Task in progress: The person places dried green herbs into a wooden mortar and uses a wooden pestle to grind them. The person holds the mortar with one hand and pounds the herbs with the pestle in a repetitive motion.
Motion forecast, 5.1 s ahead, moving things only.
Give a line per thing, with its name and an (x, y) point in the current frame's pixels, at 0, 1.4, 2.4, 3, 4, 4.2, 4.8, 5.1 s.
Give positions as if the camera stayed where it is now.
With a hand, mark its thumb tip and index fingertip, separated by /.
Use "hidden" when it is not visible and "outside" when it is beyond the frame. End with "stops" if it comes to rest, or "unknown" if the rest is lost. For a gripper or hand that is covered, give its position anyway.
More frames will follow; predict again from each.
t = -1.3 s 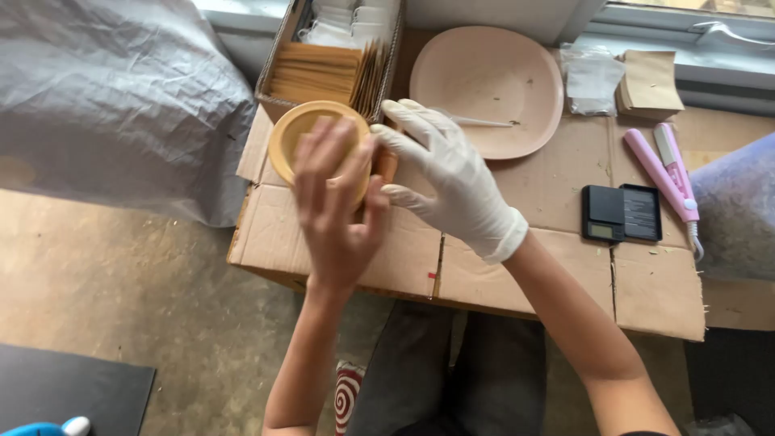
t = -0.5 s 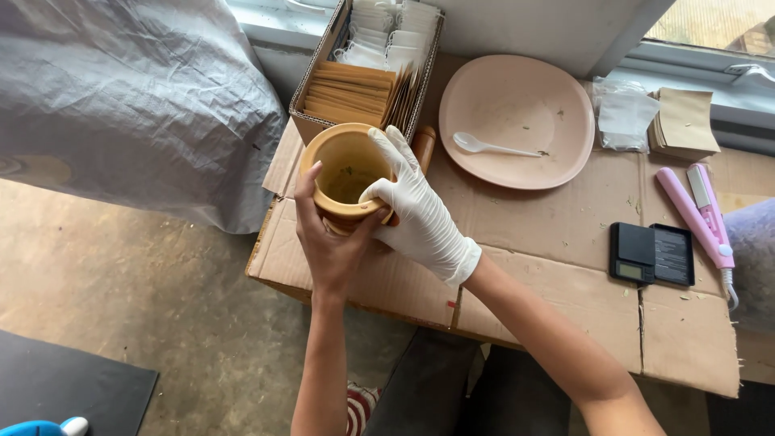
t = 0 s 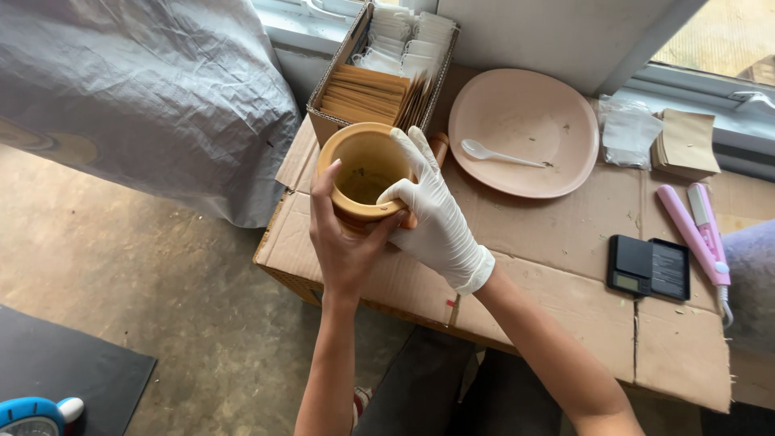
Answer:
wooden mortar: (367, 176) (596, 238) (589, 235) (596, 239) (592, 239) (596, 242) (587, 245) (581, 240)
handful of dried green herbs: hidden hidden hidden hidden outside outside (617, 242) (563, 244)
left hand: (407, 212)/(337, 161) (604, 285)/(532, 197) (601, 287)/(547, 206) (605, 287)/(559, 211) (603, 295)/(556, 211) (605, 299)/(565, 213) (601, 304)/(548, 207) (602, 305)/(544, 207)
right hand: (375, 211)/(383, 200) outside outside outside outside outside (605, 241)/(604, 214) (556, 239)/(546, 223)

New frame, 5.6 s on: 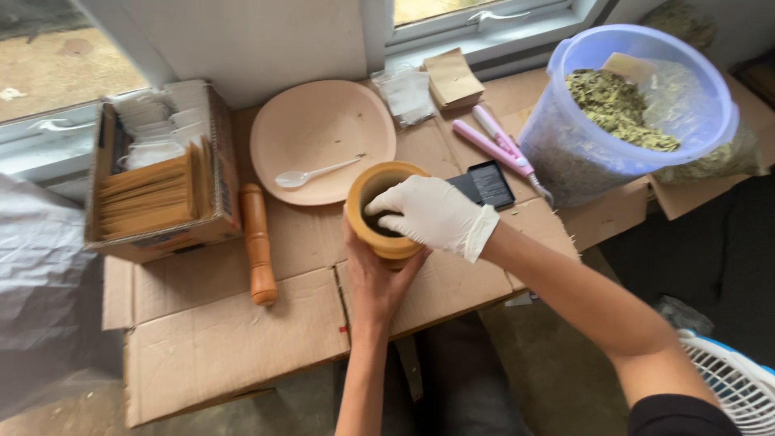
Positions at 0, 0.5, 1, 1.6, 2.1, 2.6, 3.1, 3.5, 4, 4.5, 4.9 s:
left hand: (433, 251)/(345, 202) (433, 260)/(344, 218) (426, 251)/(358, 222) stops
right hand: (376, 221)/(363, 216) (480, 156)/(474, 144) (591, 132)/(583, 97) (620, 112)/(601, 112) (608, 157)/(625, 163) (622, 137)/(635, 90) (623, 143)/(637, 126) (597, 163)/(631, 170) (638, 152)/(663, 143) (590, 123)/(586, 103) (619, 91)/(622, 73)

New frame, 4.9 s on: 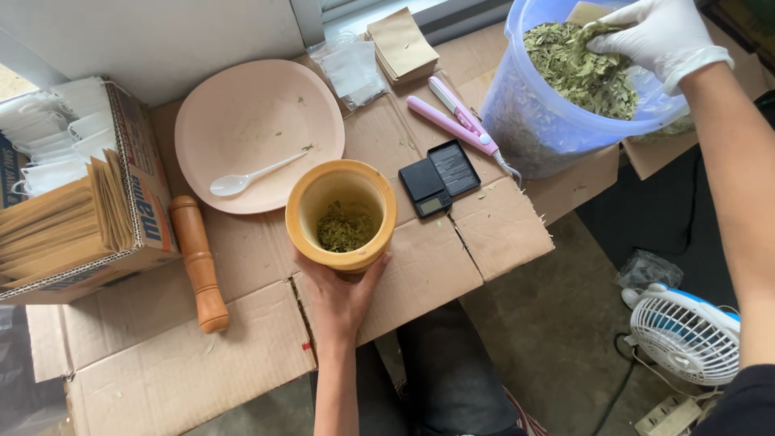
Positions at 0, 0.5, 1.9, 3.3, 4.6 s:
wooden mortar: (340, 218) (340, 218) (333, 225) (310, 284) (306, 270)
wooden pestle: (199, 264) (199, 264) (199, 264) (199, 264) (271, 160)
handful of dried green herbs: (602, 41) (629, 21) (329, 234) (299, 283) (299, 283)
left hand: (385, 257)/(303, 230) (384, 258)/(300, 228) (379, 258)/(280, 227) (342, 315)/(248, 269) (217, 348)/(163, 306)
right hand: (587, 50)/(589, 28) (640, 4)/outside (329, 225)/(308, 205) (219, 249)/(223, 262) (289, 85)/(286, 101)

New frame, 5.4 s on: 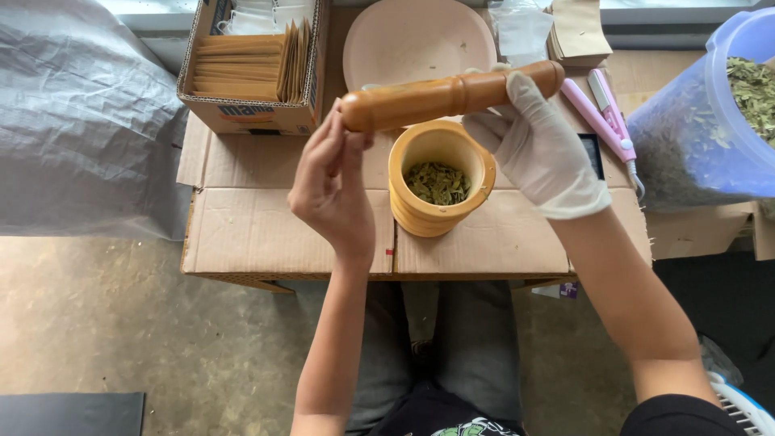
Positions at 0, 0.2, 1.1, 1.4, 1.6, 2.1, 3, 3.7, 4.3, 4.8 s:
wooden pestle: (452, 96) (445, 101) (385, 102) (456, 73) (462, 78) (455, 111) (471, 108) (445, 135) (441, 139) (446, 122)
left hand: (358, 136)/(343, 119) (340, 135)/(328, 113) (307, 90)/(269, 48) (443, 58)/(430, 8) (469, 46)/outside (363, 113)/(409, 79) (415, 123)/(460, 132) (414, 124)/(458, 135) (412, 122)/(465, 125) (411, 124)/(460, 126)
right hand: (517, 79)/(494, 72) (483, 108)/(486, 75) (499, 144)/(450, 82) (436, 116)/(428, 47) (434, 89)/(429, 15) (444, 80)/(434, 69) (478, 80)/(492, 106) (443, 129)/(461, 144) (430, 141)/(448, 179) (450, 103)/(465, 155)

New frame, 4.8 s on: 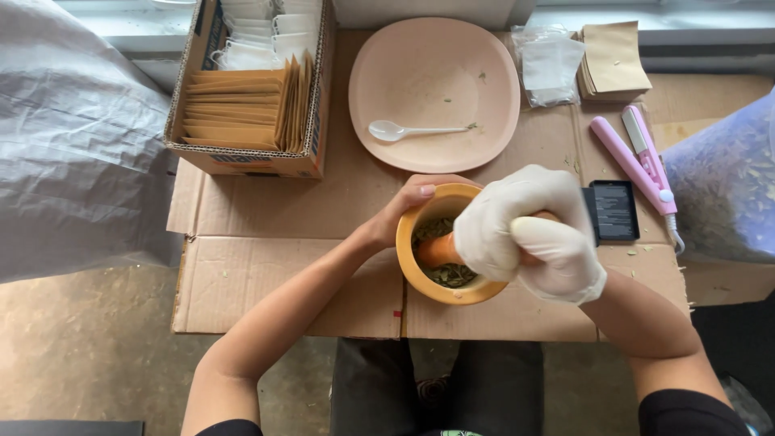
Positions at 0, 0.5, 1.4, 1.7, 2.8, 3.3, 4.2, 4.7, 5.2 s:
wooden pestle: (487, 240) (470, 254) (469, 247) (460, 252) (473, 248) (461, 266) (447, 262) (442, 258) (449, 267)
left hand: (434, 190)/(488, 189) (437, 200)/(478, 209) (436, 197)/(476, 213) (435, 195)/(478, 207) (440, 194)/(475, 219) (439, 194)/(478, 218) (445, 186)/(452, 220) (446, 185)/(467, 211) (445, 178)/(469, 199)
right hand: (497, 232)/(507, 273) (464, 231)/(484, 268) (446, 245)/(479, 277) (457, 234)/(480, 261) (467, 202)/(478, 232) (436, 271)/(466, 302) (443, 245)/(471, 276) (454, 229)/(468, 260) (449, 269)/(469, 286)

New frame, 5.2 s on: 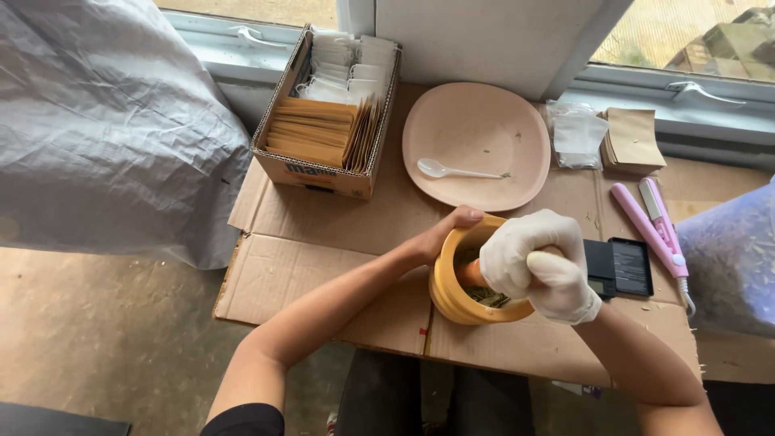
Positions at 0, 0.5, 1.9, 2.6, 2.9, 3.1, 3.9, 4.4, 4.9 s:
wooden pestle: (509, 265) (514, 260) (519, 240) (515, 257) (521, 256) (516, 259) (523, 256) stops
right hand: (516, 260)/(519, 288) (499, 238)/(515, 272) (532, 211)/(527, 231) (496, 254)/(520, 276) (496, 251)/(524, 282) (492, 260)/(520, 286) (497, 258)/(525, 286) (502, 253)/(516, 286) (493, 257)/(520, 291)

